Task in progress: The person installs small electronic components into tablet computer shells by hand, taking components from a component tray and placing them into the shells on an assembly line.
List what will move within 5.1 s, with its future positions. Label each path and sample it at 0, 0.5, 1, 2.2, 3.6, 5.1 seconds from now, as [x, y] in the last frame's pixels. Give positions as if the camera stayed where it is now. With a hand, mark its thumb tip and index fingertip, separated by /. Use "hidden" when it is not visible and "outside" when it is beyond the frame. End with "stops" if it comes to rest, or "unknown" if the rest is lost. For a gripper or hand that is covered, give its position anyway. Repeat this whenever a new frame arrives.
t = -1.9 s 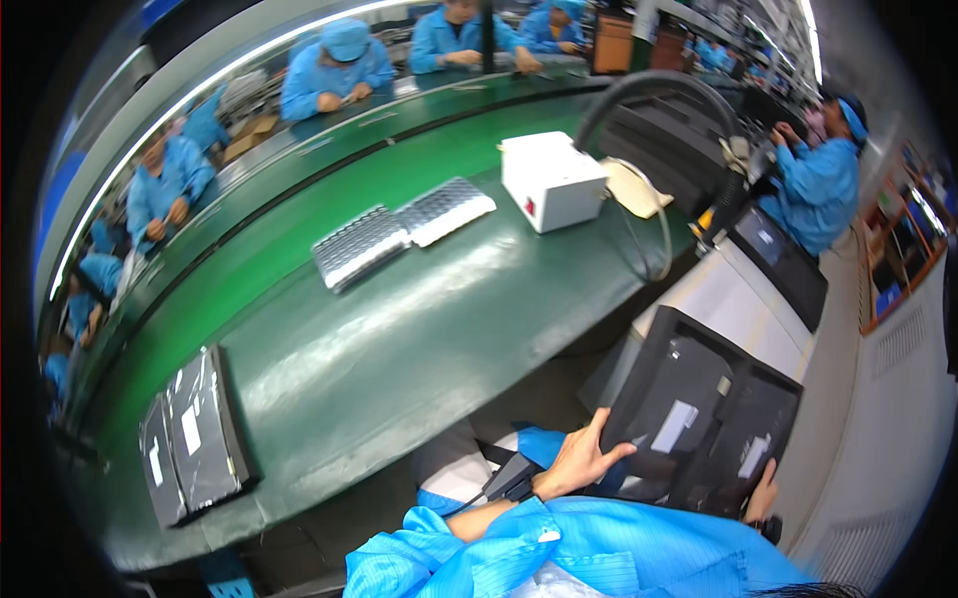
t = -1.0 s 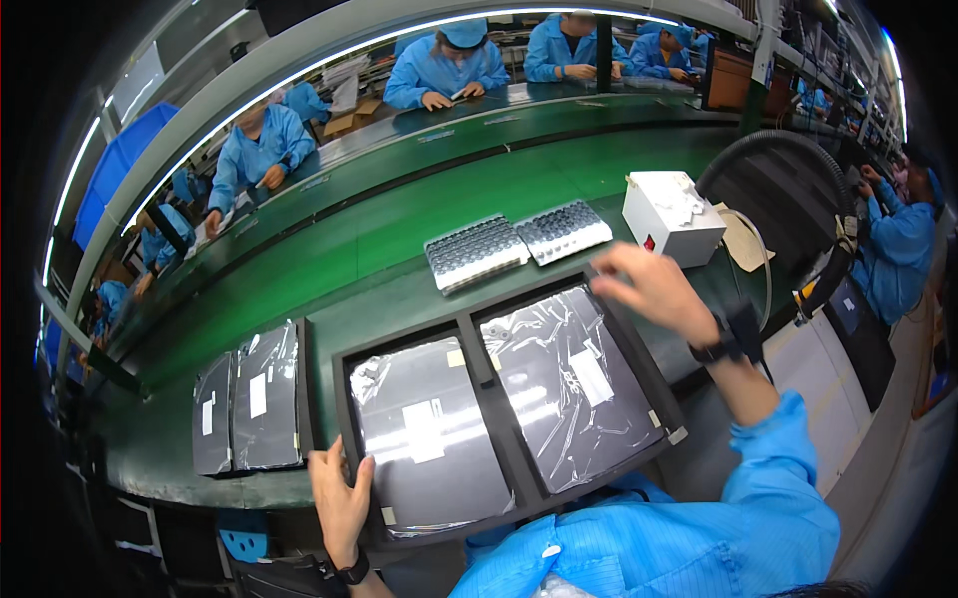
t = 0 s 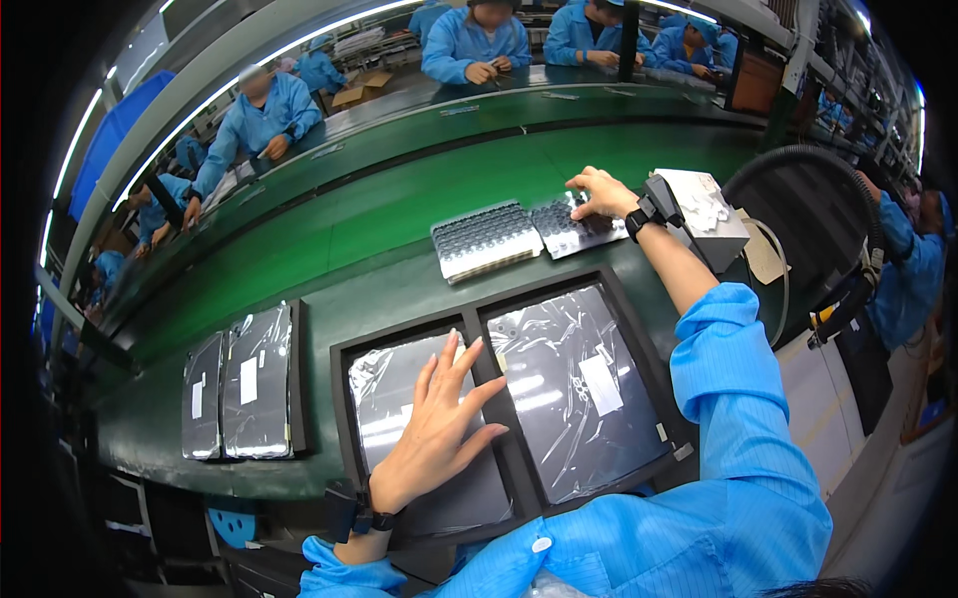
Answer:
clear sheet of black lens rings: [569, 221] [566, 232] [516, 391] [545, 392] [563, 412] [551, 405]
small black lens ring: hidden hidden [506, 362] [567, 355] [512, 333] [515, 332]
left hand: [499, 432]/[505, 384] [481, 400]/[447, 324] [494, 367]/[502, 367] [530, 359]/[525, 354] [538, 396]/[538, 383] [542, 375]/[540, 376]
right hand: [573, 218]/[569, 188] [572, 218]/[575, 211] [515, 368]/[504, 349] [585, 350]/[577, 359] [539, 346]/[521, 333] [564, 380]/[561, 373]

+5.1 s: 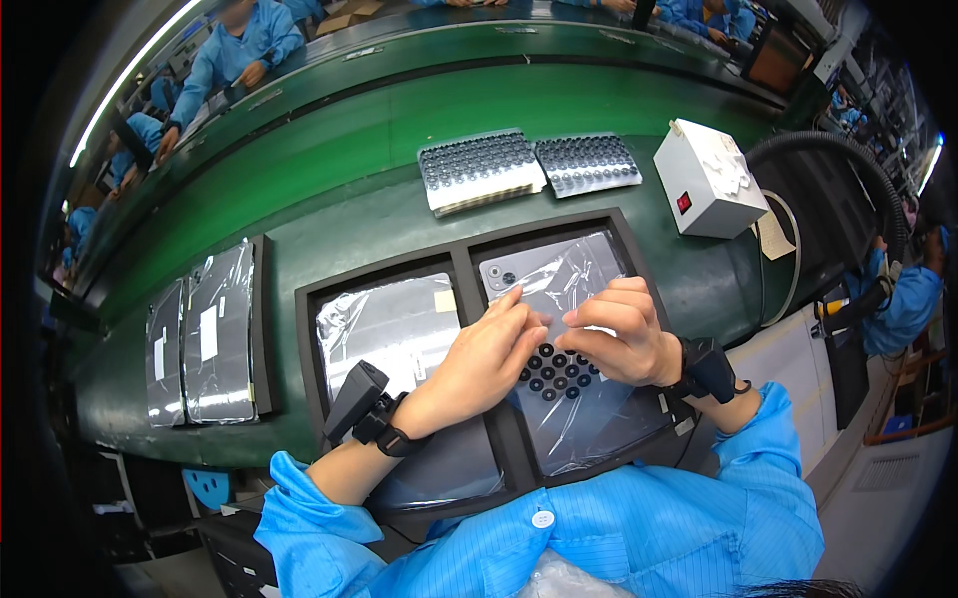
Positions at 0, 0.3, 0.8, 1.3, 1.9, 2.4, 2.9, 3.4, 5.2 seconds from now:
clear sheet of black lens rings: [555, 372] [545, 365] [554, 378] [538, 384] [538, 384] [538, 384] [472, 404] [422, 368] [427, 418]
small black lens ring: hidden [541, 340] [569, 346] [500, 273] stops
small black lens ring: hidden hidden hidden hidden hidden hidden [483, 380] [470, 353] [345, 318]
left hand: [538, 331]/[533, 330] [531, 317]/[528, 330] [541, 342]/[535, 337] [529, 364]/[531, 345] [530, 366]/[532, 348] [516, 344]/[518, 323] [472, 367]/[481, 375] [395, 337]/[394, 339] unknown
right hand: [564, 339]/[564, 333] [556, 344]/[557, 332] [585, 347]/[579, 356] [511, 264]/[517, 259] [510, 273]/[509, 268] [530, 285]/[505, 264] [521, 385]/[488, 374] [508, 351]/[487, 356] [354, 314]/[355, 309]

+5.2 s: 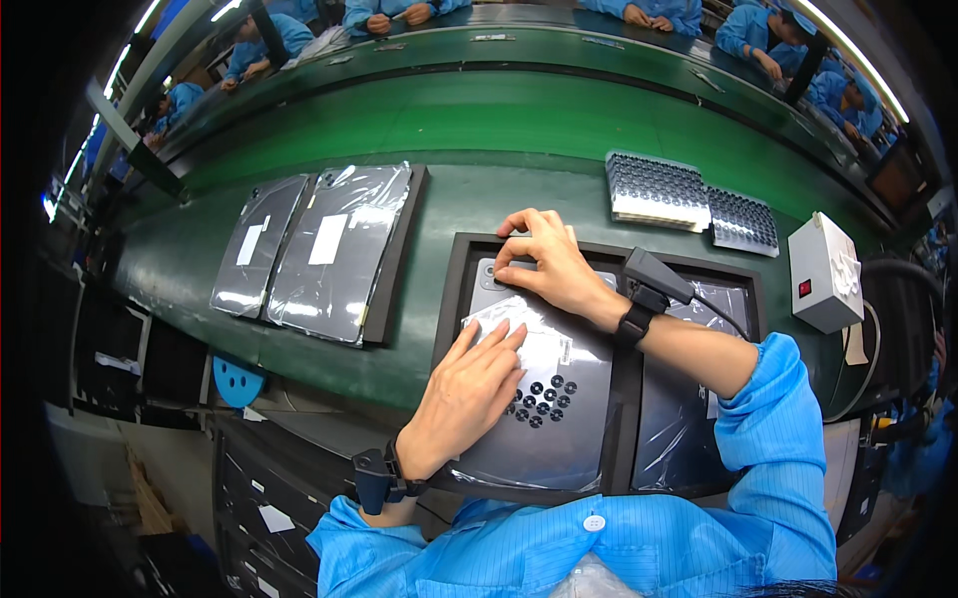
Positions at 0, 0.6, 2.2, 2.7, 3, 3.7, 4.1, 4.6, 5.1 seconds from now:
clear sheet of black lens rings: [540, 401] [540, 401] [526, 385] [533, 410] stops
small black lens ring: hidden hidden [549, 375] [611, 376] [519, 263] [491, 269] stops
right hand: [501, 278]/[504, 273] [514, 288]/[505, 277] [560, 378]/[553, 368] [611, 373]/[614, 388] [527, 269]/[528, 264] [495, 265]/[498, 261] [514, 278]/[497, 264] [566, 266]/[530, 256] [682, 400]/[671, 369]

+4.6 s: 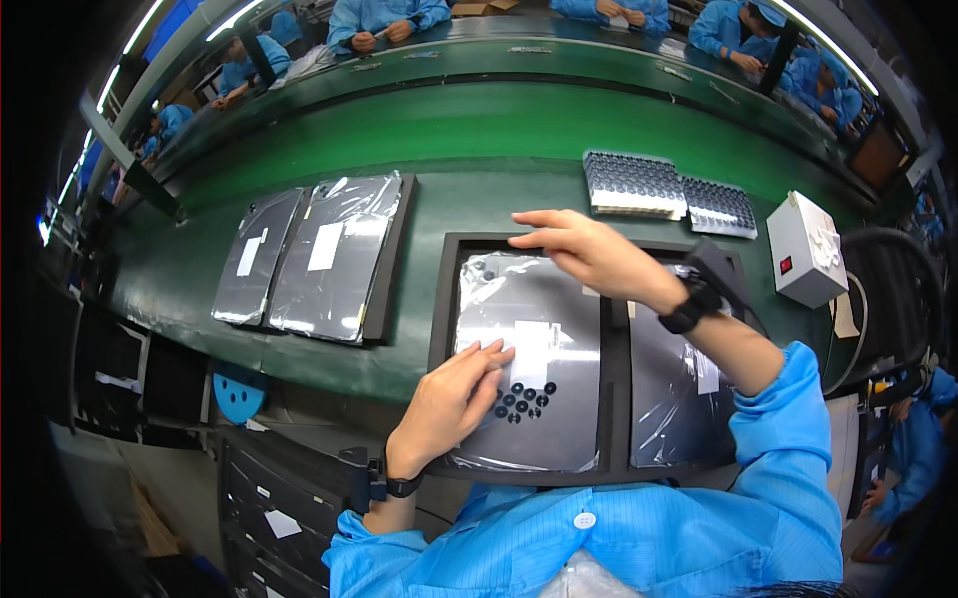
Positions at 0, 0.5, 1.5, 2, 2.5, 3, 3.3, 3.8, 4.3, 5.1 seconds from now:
clear sheet of black lens rings: [522, 402] [522, 402] [710, 196] [722, 206] stops
left hand: [496, 375]/[507, 351] [520, 335]/[514, 328] [478, 268]/[477, 251] [482, 271]/[485, 259] [470, 316]/[476, 299] [482, 303]/[488, 284] [485, 308]/[489, 292] [484, 284]/[484, 275] [462, 252]/[462, 246] [444, 403]/[415, 401]
right hand: [551, 258]/[516, 251] [673, 377]/[659, 348] [739, 187]/[747, 174] [679, 192]/[684, 170] [519, 297]/[504, 285] [521, 298]/[504, 290] [524, 296]/[504, 290] [526, 293]/[501, 282] [643, 217]/[624, 182] [741, 416]/[750, 392]

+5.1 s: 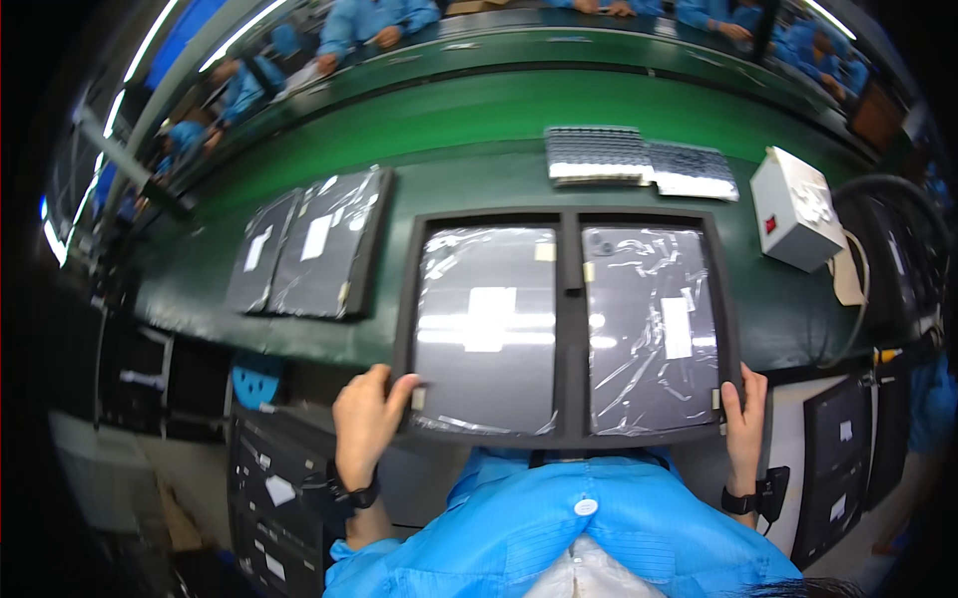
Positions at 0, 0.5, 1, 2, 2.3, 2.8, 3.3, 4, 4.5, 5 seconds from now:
black foam tray with two tablet shells: [570, 326] [532, 381] [285, 545] [269, 531] [275, 530] [269, 531] [270, 531] [268, 536] stops
left hand: [413, 374]/[390, 375] [393, 466]/[381, 442] outside outside outside outside outside outside outside outside
right hand: [726, 385]/[736, 360] [731, 379]/[732, 341] [385, 436]/[359, 386] [332, 451]/[317, 425] [354, 455]/[333, 423] [342, 453]/[332, 436] [346, 454]/[333, 438] [327, 458]/[299, 417] [326, 459]/[304, 419] [328, 449]/[313, 420]

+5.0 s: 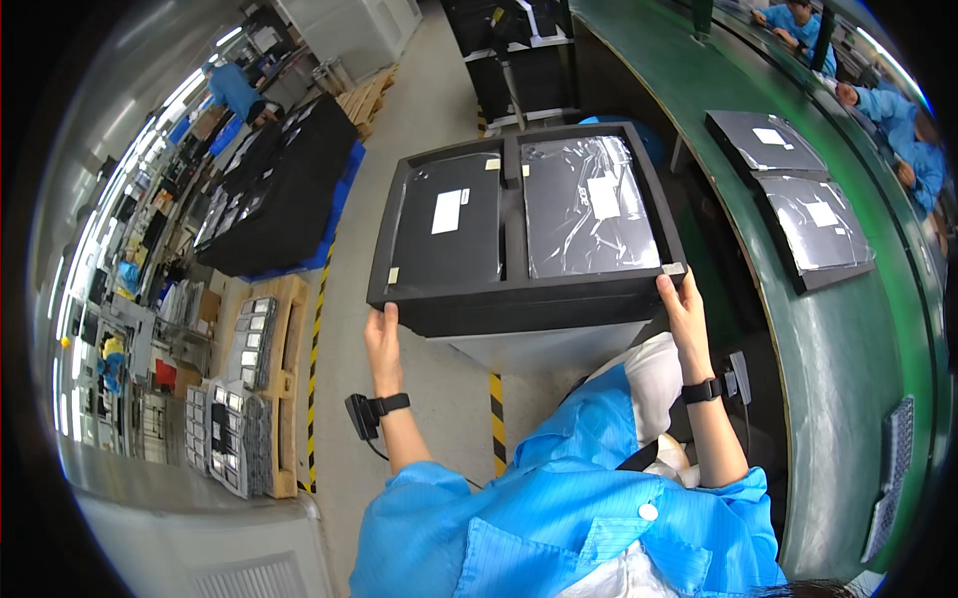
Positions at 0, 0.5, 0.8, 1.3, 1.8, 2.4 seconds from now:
left hand: [391, 303]/[393, 292] [409, 323]/[416, 316] [434, 326]/[422, 309] [437, 331]/[423, 326] [424, 327]/[417, 321] [392, 300]/[390, 287]
right hand: [660, 277]/[672, 250] [656, 306]/[667, 281] [646, 309]/[667, 283] [636, 314]/[651, 286] [634, 312]/[649, 283] [657, 305]/[649, 275]

